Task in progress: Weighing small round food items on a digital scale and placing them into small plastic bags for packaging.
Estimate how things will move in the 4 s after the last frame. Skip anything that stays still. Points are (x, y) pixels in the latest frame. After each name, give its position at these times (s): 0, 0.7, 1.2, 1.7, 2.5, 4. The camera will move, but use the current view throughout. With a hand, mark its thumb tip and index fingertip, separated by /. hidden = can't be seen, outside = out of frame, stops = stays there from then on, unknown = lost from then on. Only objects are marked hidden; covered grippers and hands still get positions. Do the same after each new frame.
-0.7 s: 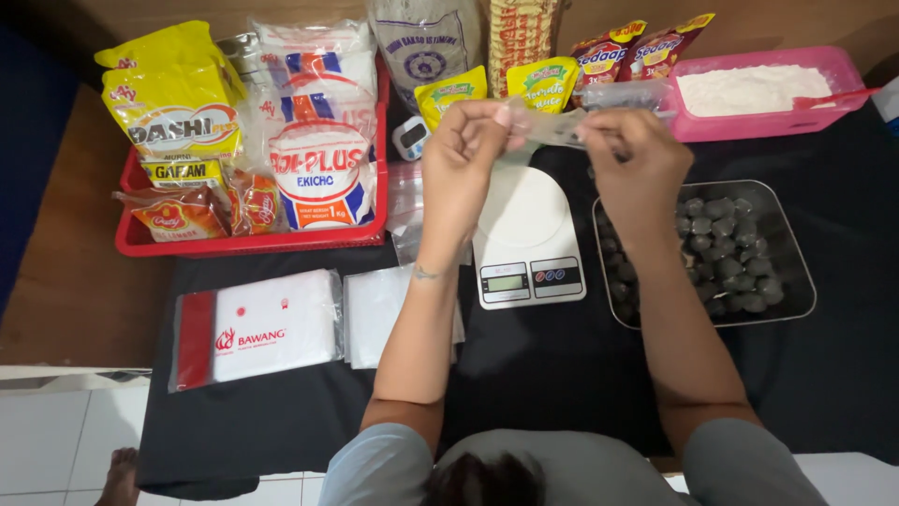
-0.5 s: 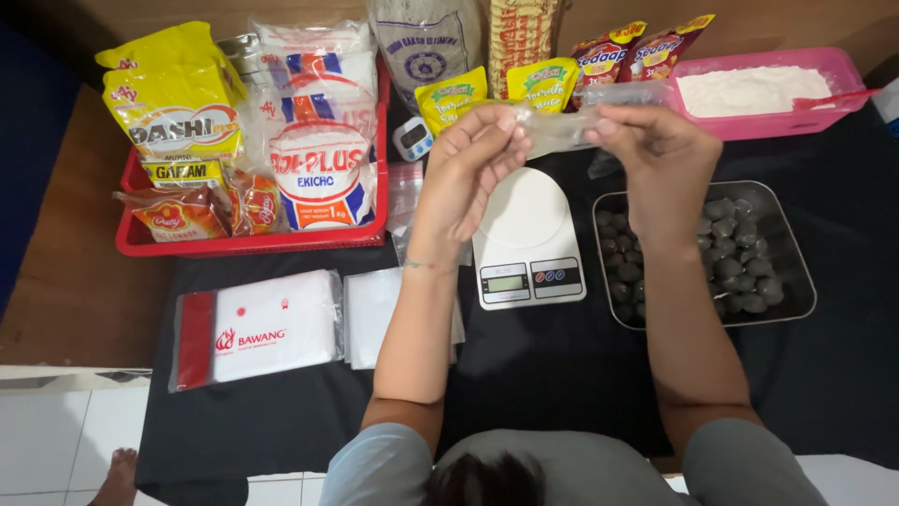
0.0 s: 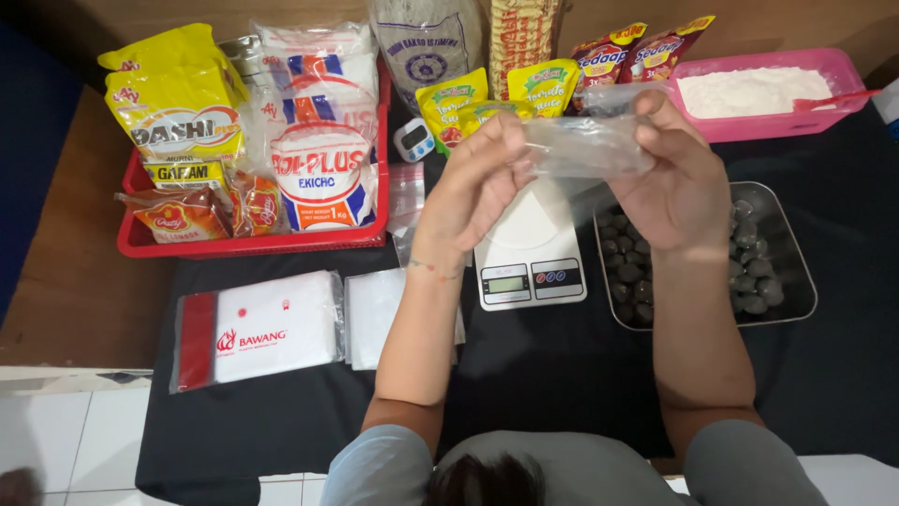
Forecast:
clear plastic bag: (582, 152) (586, 129) (586, 138) (578, 138) (573, 128) (583, 126)
left hand: (522, 142)/(517, 142) (540, 139)/(535, 153) (524, 135)/(524, 128) (512, 126)/(515, 122) (518, 134)/(520, 111) (515, 135)/(511, 127)
right hand: (640, 134)/(643, 114) (638, 127)/(632, 130) (667, 117)/(655, 113) (657, 113)/(646, 111) (616, 121)/(636, 102) (645, 116)/(648, 113)

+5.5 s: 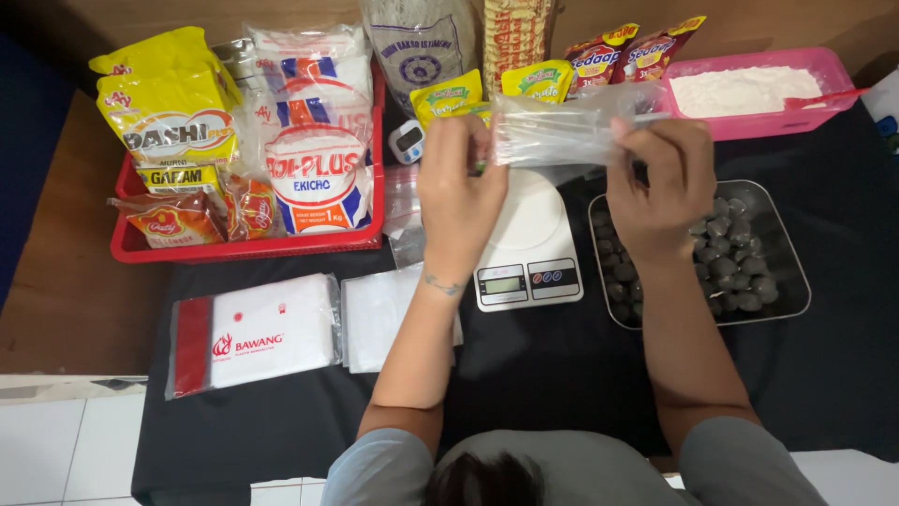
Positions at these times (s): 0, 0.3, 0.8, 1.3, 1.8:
clear plastic bag: (556, 134) (566, 133) (578, 131) (592, 147) (548, 158)
left hand: (492, 120)/(483, 145) (518, 134)/(515, 136) (535, 140)/(535, 132) (542, 157)/(551, 145) (495, 127)/(509, 135)
right hand: (629, 112)/(620, 134) (621, 113)/(616, 120) (632, 118)/(623, 112) (629, 122)/(649, 97) (612, 133)/(621, 123)

